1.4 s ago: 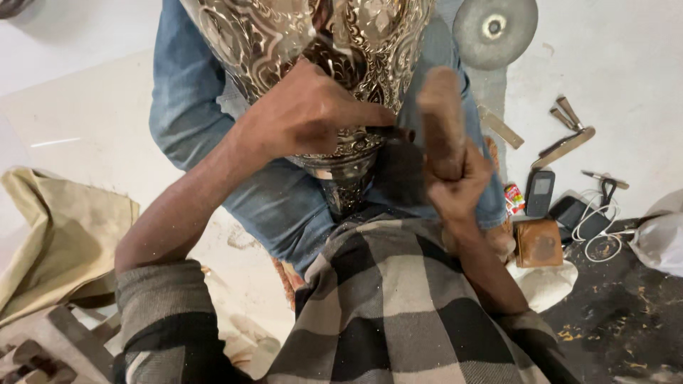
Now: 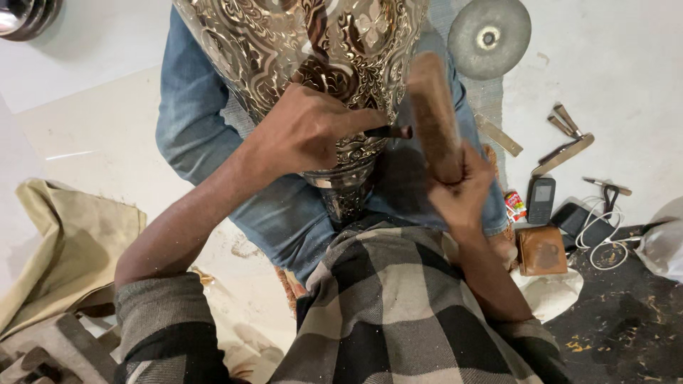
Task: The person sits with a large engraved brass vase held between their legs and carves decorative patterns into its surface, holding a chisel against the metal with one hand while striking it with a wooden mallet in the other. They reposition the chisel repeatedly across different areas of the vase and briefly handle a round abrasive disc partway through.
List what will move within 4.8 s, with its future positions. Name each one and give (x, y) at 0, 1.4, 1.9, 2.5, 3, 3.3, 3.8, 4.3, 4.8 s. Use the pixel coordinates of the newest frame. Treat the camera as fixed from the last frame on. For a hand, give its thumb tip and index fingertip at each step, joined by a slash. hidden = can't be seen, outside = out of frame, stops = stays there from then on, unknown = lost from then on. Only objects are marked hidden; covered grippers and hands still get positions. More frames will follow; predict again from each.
wooden mallet stick: (437, 123) (519, 71) (451, 29) (344, 117) (295, 166) (270, 184) (272, 179) (267, 183) (255, 187)
small metal chisel: (382, 131) (232, 165) (324, 102) hidden hidden hidden hidden hidden hidden
left hand: (332, 136)/(382, 116) (251, 165)/(233, 159) (345, 106)/(323, 84) (361, 132)/(349, 128) (367, 143)/(355, 139) (366, 139)/(356, 135) (368, 145)/(360, 141) stops
right hand: (427, 163)/(443, 157) (449, 156)/(469, 121) (461, 139)/(473, 115) (457, 134)/(432, 86) (381, 149)/(364, 117) (343, 163)/(343, 143) (333, 154)/(351, 136) (338, 151)/(352, 130) (314, 156)/(328, 145)

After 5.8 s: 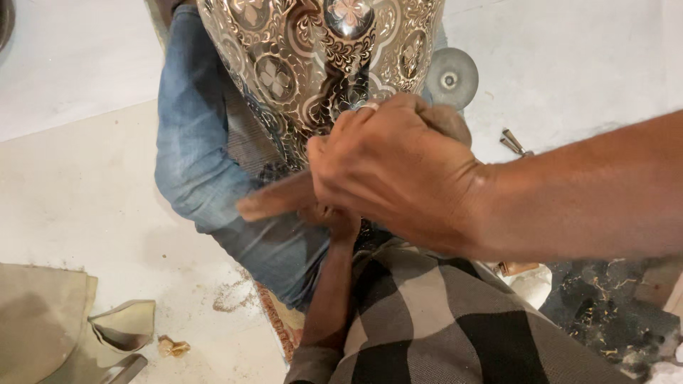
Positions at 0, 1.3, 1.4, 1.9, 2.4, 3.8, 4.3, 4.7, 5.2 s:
wooden mallet stick: (296, 192) (276, 205) (298, 186) (278, 202) (297, 191) (310, 180) (284, 158) (294, 172) (284, 168)
left hand: (340, 178)/(335, 178) (362, 183)/(352, 185) (360, 182)/(350, 184) (366, 183)/(355, 185) (363, 183)/(352, 185) (363, 176)/(344, 163) (332, 172)/(329, 177) (352, 180)/(343, 183) (335, 170)/(331, 160)
right hand: (340, 147)/(372, 128) (369, 177)/(350, 155) (366, 168)/(366, 147) (355, 184)/(354, 151) (360, 167)/(365, 141) (386, 164)/(373, 137) (383, 151)/(356, 111) (357, 157)/(364, 127) (416, 163)/(386, 133)

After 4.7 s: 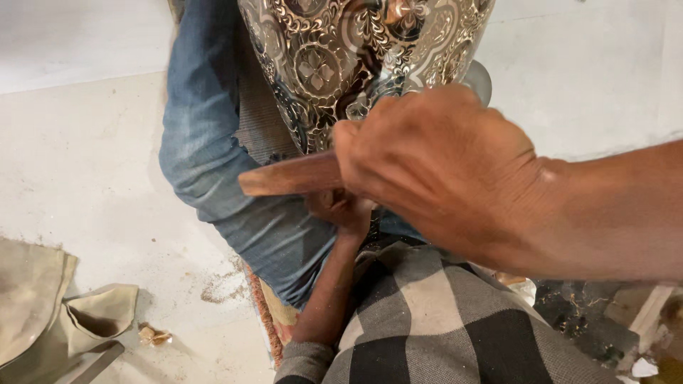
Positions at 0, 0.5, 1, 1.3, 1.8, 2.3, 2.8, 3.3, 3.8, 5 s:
wooden mallet stick: (318, 172) (302, 165) (348, 111) (371, 139) (368, 147) (338, 153) (364, 121) (358, 123) (357, 116) (375, 112)
left hand: (357, 180)/(348, 182) (343, 168)/(340, 158) (347, 167)/(348, 142) (348, 168)/(351, 152) (353, 171)/(355, 154) (354, 180)/(357, 173) (352, 153)/(352, 147) (353, 151)/(365, 140) stops
right hand: (384, 163)/(397, 134) (439, 174)/(412, 141) (482, 175)/(457, 134) (498, 161)/(479, 119) (485, 166)/(467, 121) (483, 168)/(468, 130) (478, 173)/(448, 127) (485, 166)/(482, 133) (492, 164)/(489, 125) (499, 164)/(495, 128)

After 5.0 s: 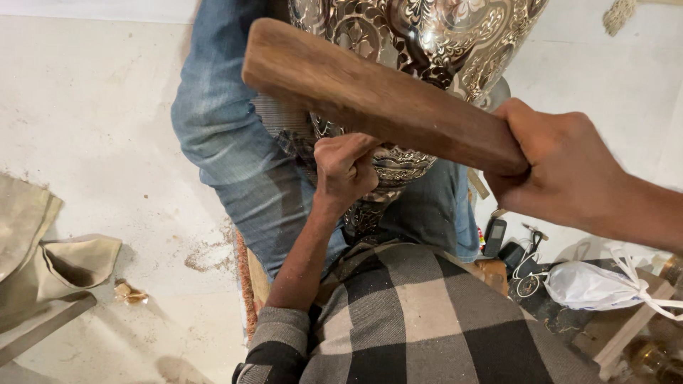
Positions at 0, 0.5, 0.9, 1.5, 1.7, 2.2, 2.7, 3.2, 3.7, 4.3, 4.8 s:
wooden mallet stick: (393, 106) (397, 115) (386, 84) (394, 115) (393, 125) (379, 104) (359, 122) (349, 104) (354, 110) (382, 126) (381, 123)
left hand: (366, 141)/(381, 135) (363, 147)/(384, 133) (357, 136)/(369, 119) (355, 140)/(370, 126) (355, 141)/(372, 133) (353, 131)/(354, 119) (339, 147)/(350, 136) (348, 139)/(358, 132) (346, 143)/(361, 133) (345, 143)/(363, 137) (343, 139)/(364, 129)
right hand: (505, 178)/(508, 141) (509, 176)/(514, 142) (499, 170)/(498, 125) (492, 161)/(494, 114) (485, 166)/(494, 125) (498, 155)/(477, 108) (496, 164)/(484, 119) (485, 165)/(482, 112) (482, 165)/(475, 112) (503, 169)/(505, 132) (504, 164)/(505, 126)

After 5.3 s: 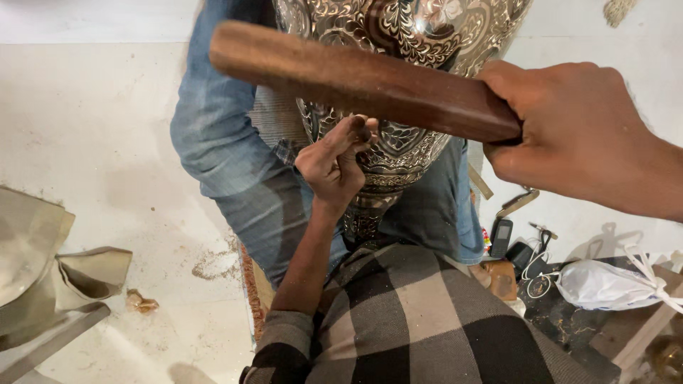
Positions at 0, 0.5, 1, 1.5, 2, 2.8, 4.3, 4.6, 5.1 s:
wooden mallet stick: (379, 86) (358, 100) (386, 107) (377, 64) (371, 114) (364, 130) (388, 138) (361, 81) (357, 98)
small metal chisel: (362, 128) (361, 138) (371, 137) (363, 131) (358, 148) hidden hidden (363, 139) (364, 142)
left hand: (349, 129)/(354, 112) (347, 140)/(357, 126) (351, 144)/(367, 131) (361, 139)/(357, 117) (351, 143)/(353, 138) (338, 156)/(348, 141) (342, 155)/(354, 145) (346, 144)/(356, 126) (346, 148)/(356, 128)
right hand: (501, 154)/(496, 116) (486, 148)/(483, 102) (502, 153)/(496, 108) (479, 152)/(480, 112) (480, 176)/(463, 136) (489, 169)/(482, 128) (491, 173)/(487, 132) (494, 160)/(494, 121) (470, 151)/(480, 110)

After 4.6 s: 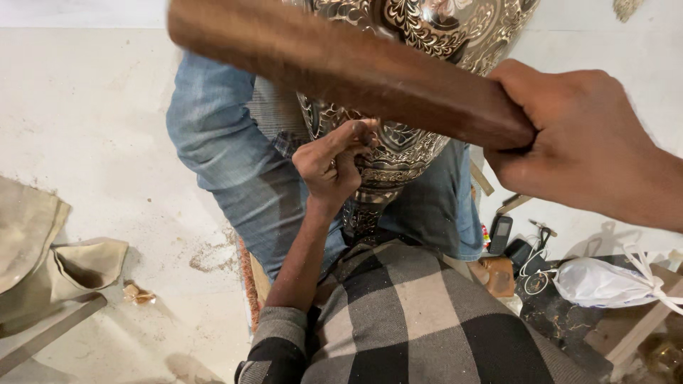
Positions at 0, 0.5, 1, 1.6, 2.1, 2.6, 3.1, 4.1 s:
wooden mallet stick: (363, 73) (358, 90) (383, 94) (326, 90) (350, 111) (357, 123) (337, 108) (360, 82)
small metal chisel: (364, 132) (365, 136) (355, 131) (340, 135) (347, 144) hidden hidden (364, 124)
left hand: (346, 138)/(357, 120) (347, 141)/(357, 121) (339, 133)/(350, 115) (329, 150)/(328, 121) (329, 145)/(334, 123) (331, 148)/(344, 127) (337, 150)/(353, 127) (345, 137)/(357, 115)
right hand: (497, 157)/(499, 116) (473, 147)/(484, 105) (472, 167)/(468, 124) (484, 159)/(482, 117) (476, 156)/(470, 106) (480, 148)/(475, 103) (500, 150)/(495, 113) (488, 144)/(485, 97)

